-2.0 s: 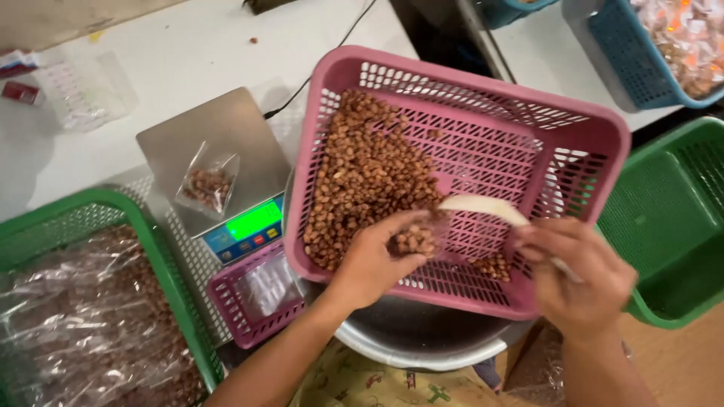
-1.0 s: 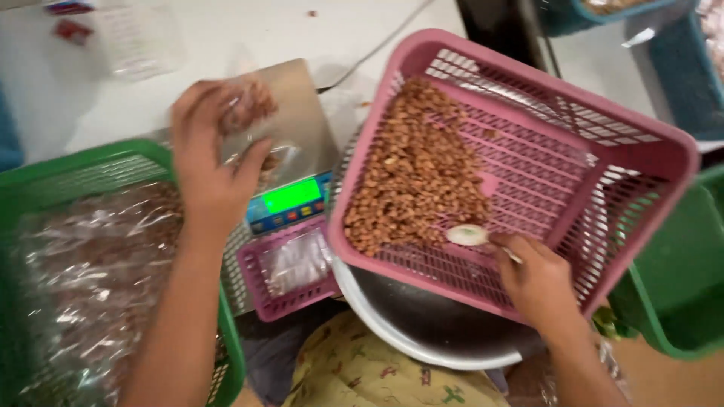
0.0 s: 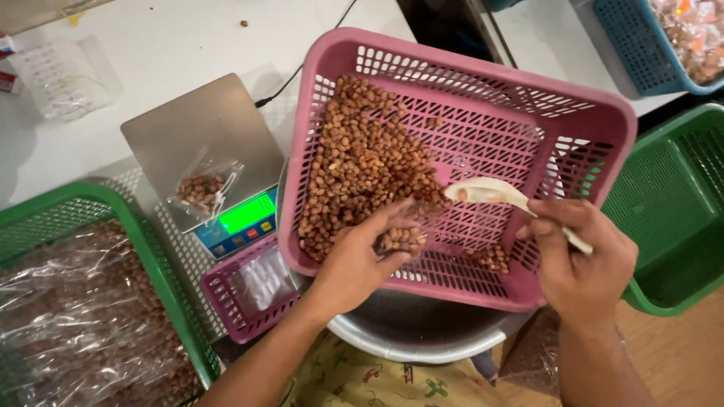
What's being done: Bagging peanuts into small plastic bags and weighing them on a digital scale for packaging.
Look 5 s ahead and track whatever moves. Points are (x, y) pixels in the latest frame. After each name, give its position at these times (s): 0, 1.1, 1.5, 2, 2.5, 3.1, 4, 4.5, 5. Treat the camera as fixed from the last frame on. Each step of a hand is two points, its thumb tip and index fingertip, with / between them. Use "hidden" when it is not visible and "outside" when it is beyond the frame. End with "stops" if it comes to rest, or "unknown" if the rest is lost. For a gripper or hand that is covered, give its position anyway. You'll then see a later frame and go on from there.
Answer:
white plastic spoon: (509, 196) (454, 227) (433, 234) (446, 228) (450, 242) (486, 199) (500, 199) (487, 190) (475, 183)
small clear peanut bag: (403, 234) (194, 184) (194, 184) (194, 184) (194, 184) (194, 184) (69, 161) outside outside
small clear peanut bag: (206, 188) (170, 148) (213, 201) (358, 218) (361, 221) (398, 230) (197, 181) stops
left hand: (406, 259)/(407, 196) (195, 152)/(178, 125) (238, 201)/(141, 147) (372, 246)/(357, 178) (372, 244)/(369, 191) (412, 249)/(410, 201) (74, 146)/(68, 143) outside outside
right hand: (542, 210)/(534, 211) (474, 234)/(474, 226) (454, 242)/(444, 233) (459, 234)/(457, 240) (462, 246)/(461, 247) (516, 222)/(510, 225) (534, 218)/(522, 199) unknown

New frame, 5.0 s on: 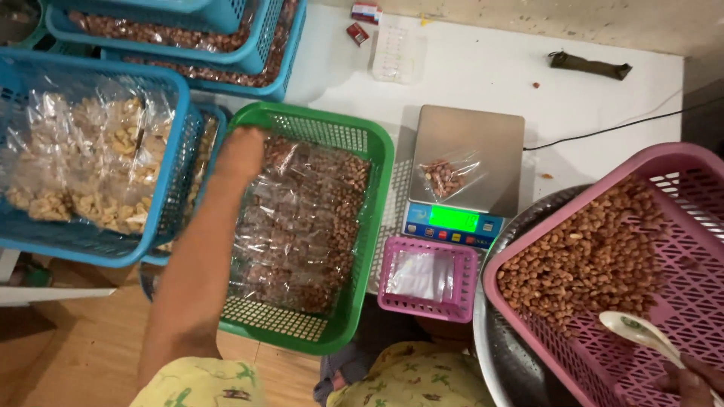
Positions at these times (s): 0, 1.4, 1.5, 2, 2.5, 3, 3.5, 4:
white plastic spoon: (650, 337) (668, 363) (669, 356) (640, 360) (588, 308) (611, 319) (669, 357) outside
small clear peanut bag: hidden hidden hidden hidden (513, 261) (537, 292) (590, 319) (604, 319)
left hand: (254, 146)/(266, 143) (305, 163)/(311, 167) (383, 236)/(388, 237) (427, 289)/(420, 286) (508, 266)/(496, 241) (528, 285)/(542, 285) (601, 324)/(605, 308) (619, 344)/(636, 316)
right hand: (692, 384)/(682, 357) (695, 399)/(699, 377) (702, 395)/(698, 376) (665, 380)/(665, 372) (586, 306)/(580, 305) (637, 329)/(623, 322) (704, 378)/(685, 369) outside

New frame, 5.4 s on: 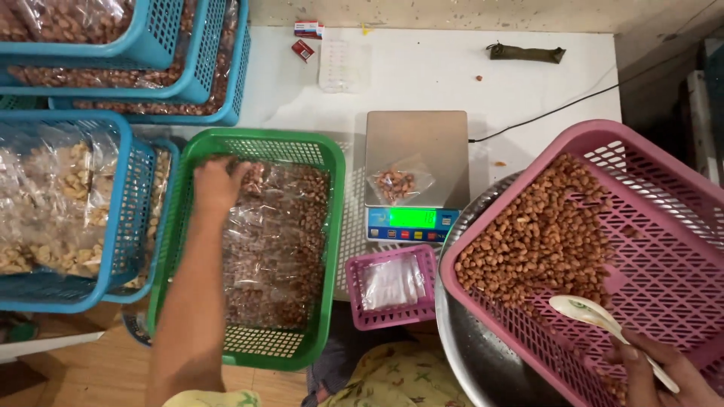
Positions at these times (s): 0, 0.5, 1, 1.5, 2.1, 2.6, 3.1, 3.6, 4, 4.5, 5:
white plastic spoon: (602, 319) (604, 322) (565, 324) (555, 295) (631, 339) (660, 335) (673, 326) (616, 330) (571, 313) (623, 339) (682, 335)
small clear peanut bag: (398, 182) (398, 182) (398, 182) (398, 182) (398, 182) (398, 182) (398, 182) (398, 182) (440, 169) (523, 291) (561, 318)
small clear peanut bag: hidden (403, 275) (453, 254) (478, 276) (529, 303) (565, 311) (523, 305) (415, 156) (416, 167) (417, 185) (417, 185)
left hand: (253, 170)/(236, 157) (384, 279)/(381, 278) (453, 252)/(427, 262) (470, 275)/(481, 274) (535, 296)/(531, 286) (581, 340)/(591, 317) (533, 286)/(535, 295) (429, 160)/(421, 148) (447, 186)/(431, 133) (523, 312)/(551, 261) (565, 339)/(582, 300)
right hand: (628, 340)/(629, 330) (629, 345)/(627, 335) (571, 326)/(578, 332) (578, 301)/(569, 292) (664, 345)/(645, 338) (685, 379)/(683, 374) (709, 366)/(708, 360) (640, 350)/(641, 341) (587, 336)/(577, 322) (653, 354)/(643, 343) (702, 377)/(703, 371)

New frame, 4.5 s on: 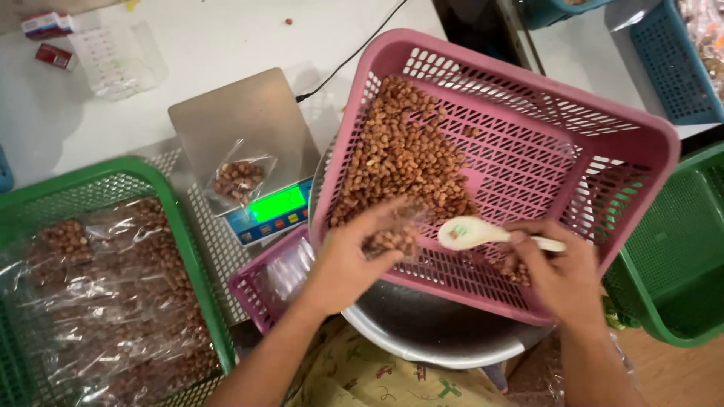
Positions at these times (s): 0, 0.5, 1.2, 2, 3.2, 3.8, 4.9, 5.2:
white plastic spoon: (492, 234) (525, 214) (483, 238) hidden (479, 280) (481, 282) (468, 244) (477, 239)
small clear peanut bag: (394, 236) (435, 245) (234, 180) (234, 180) (234, 180) (234, 180) (234, 180) (198, 126)
small clear peanut bag: (240, 179) (240, 179) (210, 134) (433, 253) (437, 272) (439, 275) (245, 149) (237, 173)
left hand: (401, 256)/(405, 196) (442, 264)/(446, 218) (229, 144)/(219, 119) (441, 260)/(450, 224) (436, 254)/(448, 254) (442, 241)/(456, 240) (244, 135)/(227, 164) (227, 125)/(206, 103)
right hand: (516, 236)/(507, 229) (548, 243)/(547, 238) (505, 250)/(502, 240) (469, 278)/(452, 256) (464, 278)/(447, 253) (468, 275)/(455, 250) (487, 252)/(485, 229) (496, 246)/(493, 227)

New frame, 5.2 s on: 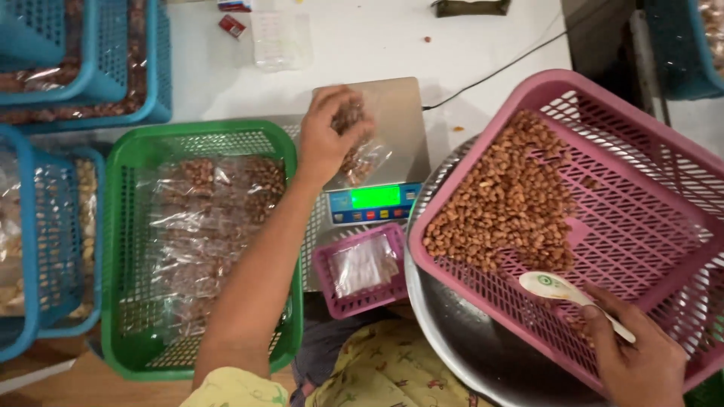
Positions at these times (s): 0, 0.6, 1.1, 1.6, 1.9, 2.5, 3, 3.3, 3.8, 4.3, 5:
white plastic spoon: (570, 294) (559, 288) (589, 291) (596, 315) (535, 280) (545, 261) (618, 289) (598, 285) (606, 286) (599, 279) (649, 272)
small clear peanut bag: (348, 114) (190, 174) hidden hidden hidden hidden hidden hidden hidden hidden hidden
small clear peanut bag: hidden hidden hidden (367, 248) (428, 226) (471, 251) (526, 271) (524, 273) (521, 270) (533, 269) (520, 262)
left hand: (368, 120)/(358, 97) (191, 174)/(191, 157) (267, 180)/(258, 178) (363, 261)/(364, 250) (423, 225)/(402, 233) (458, 250)/(466, 248) (516, 263)/(512, 257) (531, 268)/(530, 260) (524, 261)/(513, 253) (544, 286)/(542, 265) (520, 260)/(532, 247)
right hand: (592, 307)/(592, 287) (580, 297)/(579, 280) (614, 309)/(614, 291) (612, 315)/(610, 312) (548, 279)/(552, 279) (570, 262)/(555, 254) (650, 293)/(636, 285) (622, 293)/(611, 285) (637, 289)/(620, 285) (618, 293)/(610, 295) (676, 306)/(677, 299)

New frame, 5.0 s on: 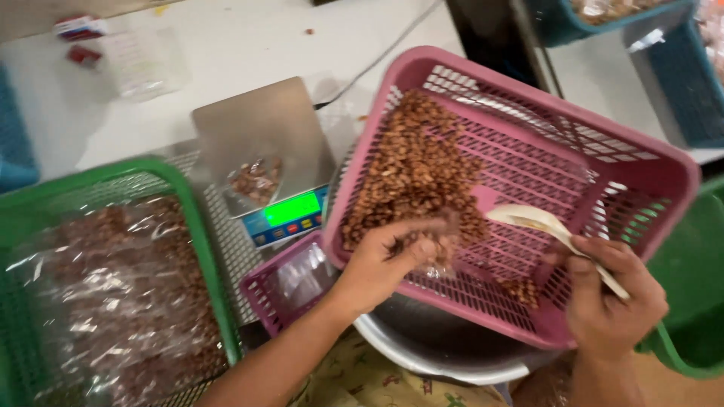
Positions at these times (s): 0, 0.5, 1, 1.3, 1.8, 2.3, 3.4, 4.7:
white plastic spoon: (550, 225) (525, 230) (473, 254) (479, 260) (489, 271) (500, 282) (471, 244) (539, 231)
small clear peanut bag: (256, 180) (256, 180) (348, 203) (444, 256) (449, 260) (454, 288) (246, 189) (246, 189)
small clear peanut bag: (432, 246) (264, 150) (253, 171) (253, 171) (253, 171) (253, 171) (232, 126) (446, 254)
left hand: (431, 245)/(443, 227) (268, 129)/(251, 158) (363, 216)/(331, 173) (453, 270)/(464, 230) (462, 266)/(469, 241) (461, 258)/(471, 251) (214, 115)/(194, 90) (454, 284)/(442, 197)
right hand: (576, 252)/(577, 244) (549, 245)/(548, 234) (487, 267)/(483, 246) (486, 292)/(469, 269) (482, 288)/(472, 268) (481, 280)/(483, 238) (484, 258)/(473, 247) (571, 265)/(550, 260)

